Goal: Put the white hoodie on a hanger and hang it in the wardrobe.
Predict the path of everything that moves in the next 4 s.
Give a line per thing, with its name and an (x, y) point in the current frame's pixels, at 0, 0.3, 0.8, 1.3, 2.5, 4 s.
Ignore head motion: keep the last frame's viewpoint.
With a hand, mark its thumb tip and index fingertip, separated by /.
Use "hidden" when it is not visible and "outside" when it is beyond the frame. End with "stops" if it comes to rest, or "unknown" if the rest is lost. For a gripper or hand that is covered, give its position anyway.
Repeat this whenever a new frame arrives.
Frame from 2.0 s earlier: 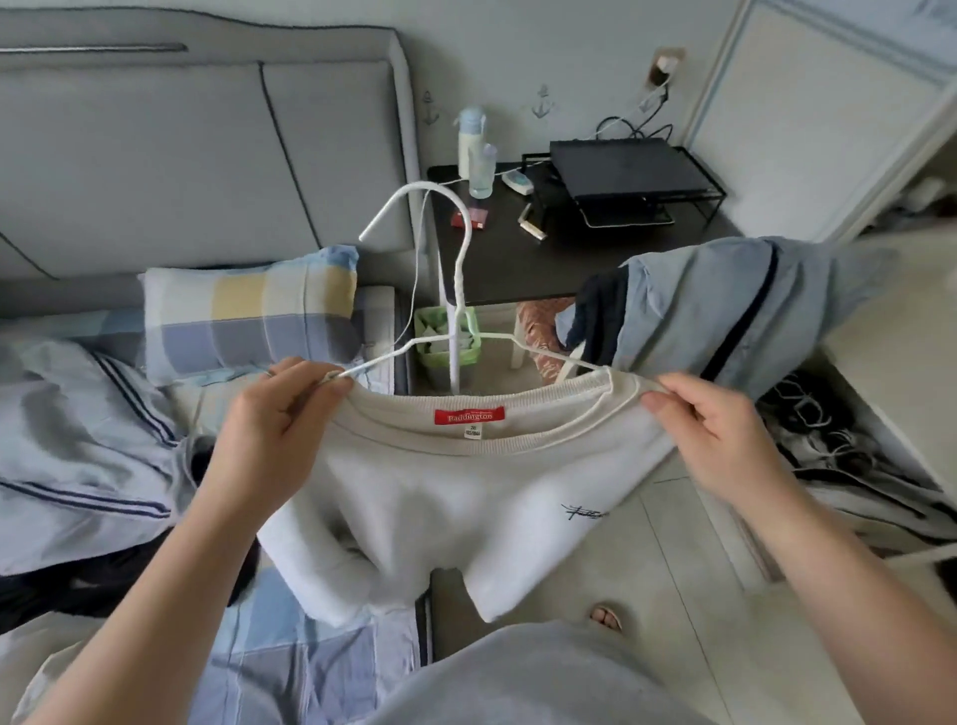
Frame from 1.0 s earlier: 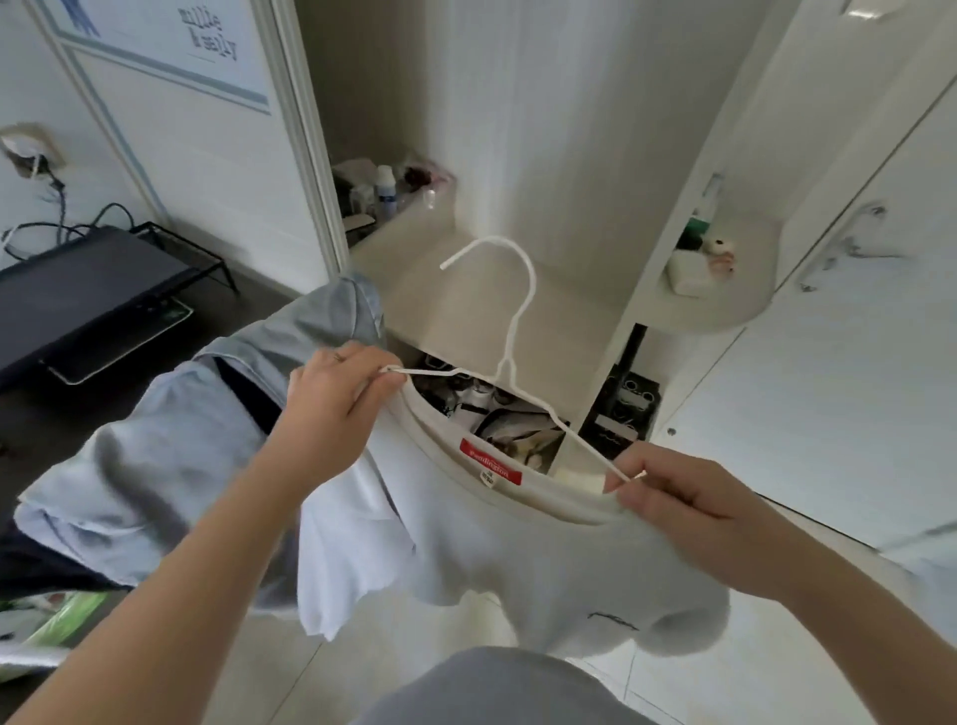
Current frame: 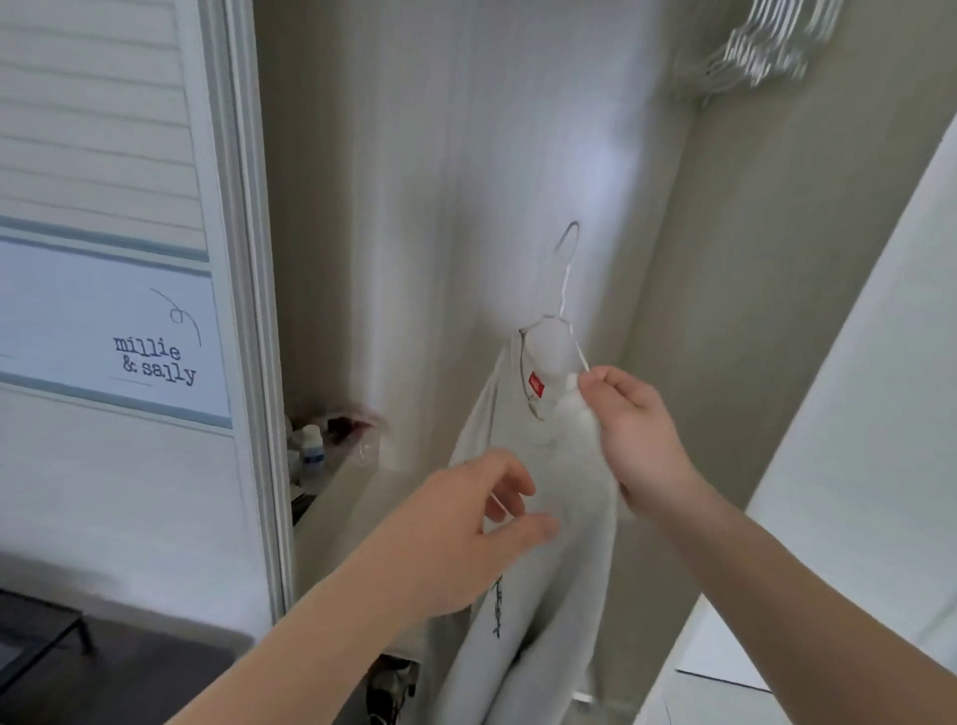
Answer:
white sweatshirt with red label: (538, 553) (478, 303) (464, 201) (477, 138) (409, 165) (266, 170)
white wire hanger: (559, 317) (531, 106) outside outside outside outside
left hand: (560, 518)/(539, 494) (557, 398)/(502, 367) (452, 139)/(446, 128) (455, 77)/(461, 75) (379, 130)/(377, 104) (238, 106)/(233, 98)
right hand: (578, 377)/(570, 399) (544, 166)/(536, 183) outside outside (415, 0)/(420, 2) (245, 20)/outside

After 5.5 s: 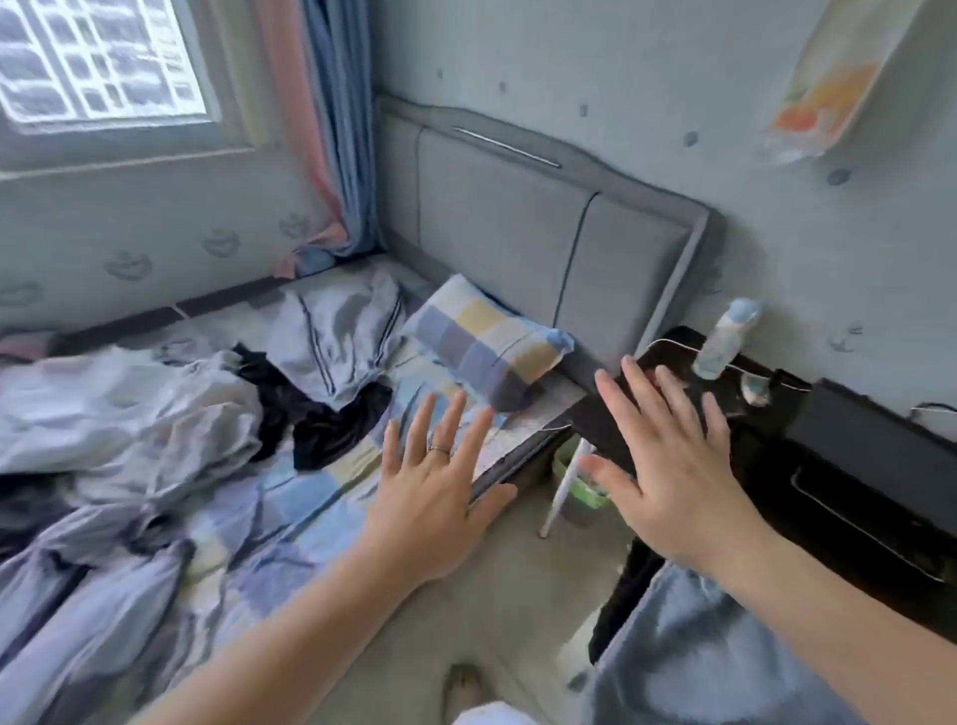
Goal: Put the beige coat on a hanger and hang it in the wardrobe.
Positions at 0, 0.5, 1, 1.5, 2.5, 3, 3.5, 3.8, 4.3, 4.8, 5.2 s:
beige zip coat: (165, 456) (165, 456) (165, 456) (165, 456) (201, 452) (218, 464) (236, 475) (246, 495) (235, 506) (197, 432) (245, 396)
left hand: (509, 478)/(485, 399) (292, 463)/(258, 430) (262, 396)/(232, 386) (189, 425)/(171, 420) (191, 457)/(184, 449) (208, 492)/(218, 484) (233, 479)/(233, 487) (209, 496)/(194, 487) (201, 526)/(197, 519) (157, 467)/(173, 441) (209, 462)/(220, 461)
right hand: (584, 453)/(596, 380) (359, 392)/(363, 353) (321, 360)/(322, 336) (241, 384)/(248, 365) (210, 436)/(197, 429) (260, 458)/(256, 469) (246, 455)/(244, 454) (233, 479)/(221, 471) (272, 473)/(272, 467) (262, 404)/(248, 409) (279, 372)/(265, 358)

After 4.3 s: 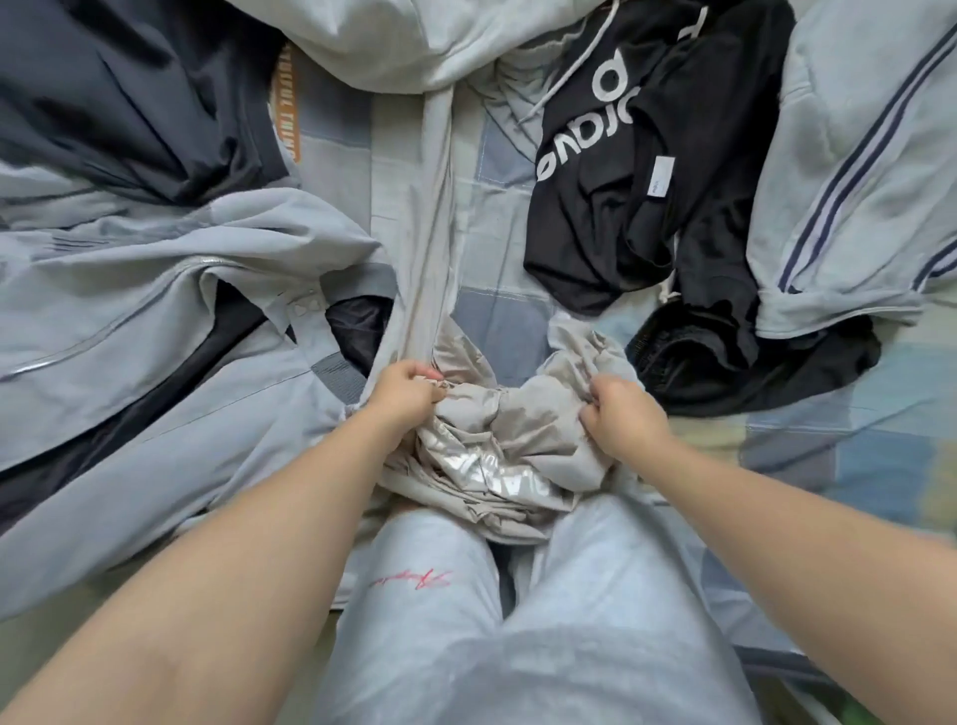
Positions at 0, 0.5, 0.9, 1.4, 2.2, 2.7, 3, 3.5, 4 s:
beige zip coat: (501, 433) (573, 430) (808, 525) outside hidden hidden hidden hidden hidden
left hand: (440, 392)/(441, 383) (428, 423)/(503, 362) (530, 480)/(549, 471) outside unknown
right hand: (589, 407)/(599, 409) (771, 451)/(726, 425) outside unknown

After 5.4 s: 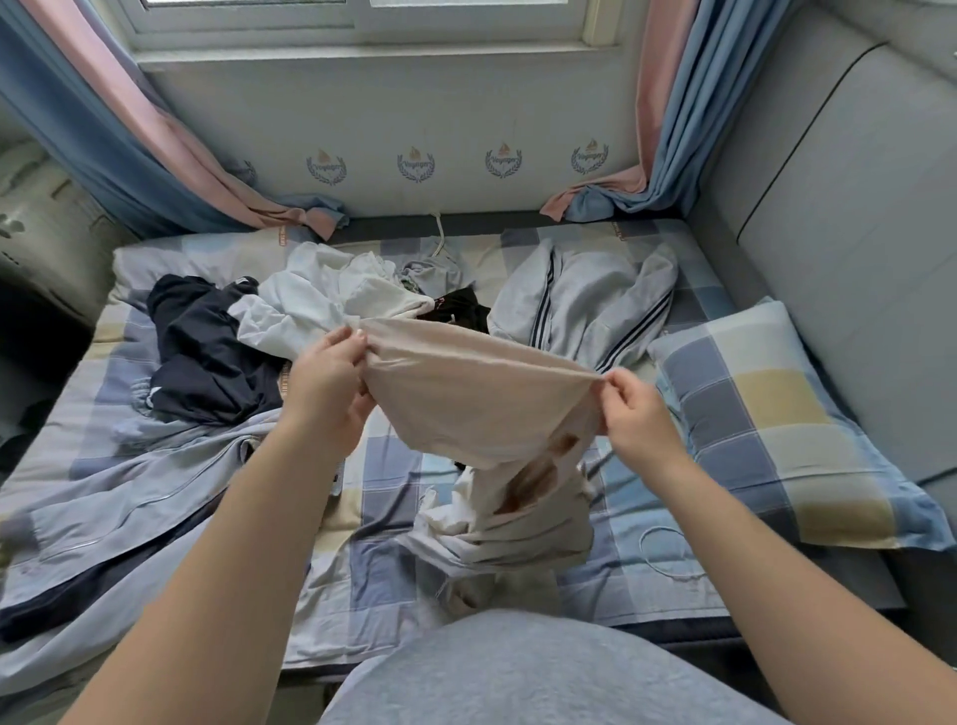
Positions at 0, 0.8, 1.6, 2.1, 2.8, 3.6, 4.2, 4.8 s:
beige zip coat: (493, 441) (542, 463) (426, 489) (476, 487) (518, 469) (479, 507) (477, 503) (497, 542)
left hand: (363, 333)/(366, 322) (456, 345)/(449, 373) (392, 323)/(386, 367) (406, 368)/(387, 337) (472, 465)/(453, 490) (426, 405)/(424, 392) (436, 418)/(449, 412) (440, 551)/(431, 555)
right hand: (600, 382)/(595, 407) (566, 333)/(567, 356) (517, 443)/(524, 452) (544, 434)/(551, 457) (563, 331)/(544, 326) (578, 487)/(585, 485) (503, 441)/(506, 451) (547, 558)/(563, 564)

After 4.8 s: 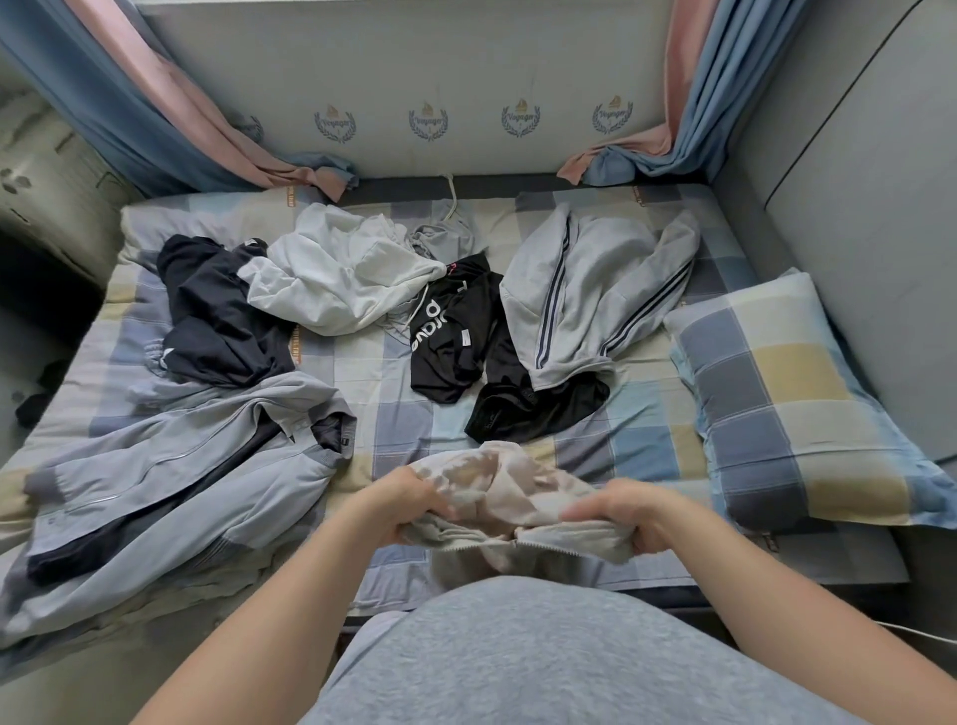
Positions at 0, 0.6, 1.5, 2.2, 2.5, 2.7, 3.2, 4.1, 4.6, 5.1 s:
beige zip coat: (508, 508) (503, 469) (501, 493) (407, 512) (366, 602) outside outside hidden hidden hidden
left hand: (452, 515)/(443, 518) (387, 441)/(415, 430) (406, 451)/(419, 452) (336, 461)/(350, 474) (321, 518)/(325, 542) (347, 648)/(343, 667) outside unknown
right hand: (558, 525)/(574, 531) (601, 442)/(586, 430) (583, 459)/(577, 454) (511, 513)/(503, 498) (441, 683)/(429, 657) outside unknown

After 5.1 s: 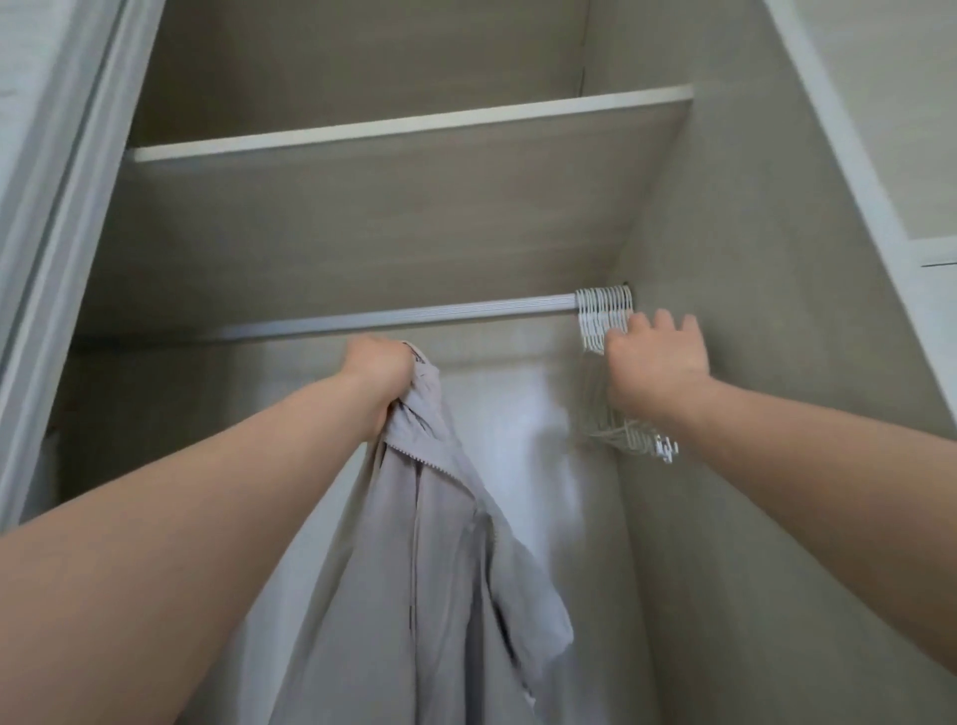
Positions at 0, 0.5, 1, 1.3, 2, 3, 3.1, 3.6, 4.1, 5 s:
beige zip coat: (426, 568) (430, 569) (442, 596) (479, 715) hidden hidden hidden hidden hidden hidden
white wire hanger: hidden (568, 334) (544, 279) (673, 175) hidden hidden hidden hidden hidden hidden
left hand: (394, 364)/(408, 362) (380, 377)/(381, 379) (400, 328)/(399, 328) (431, 255)/(450, 255) unknown
right hand: (629, 360)/(618, 337) (637, 340)/(637, 317) (642, 306)/(628, 310) (837, 230)/(799, 241) unknown

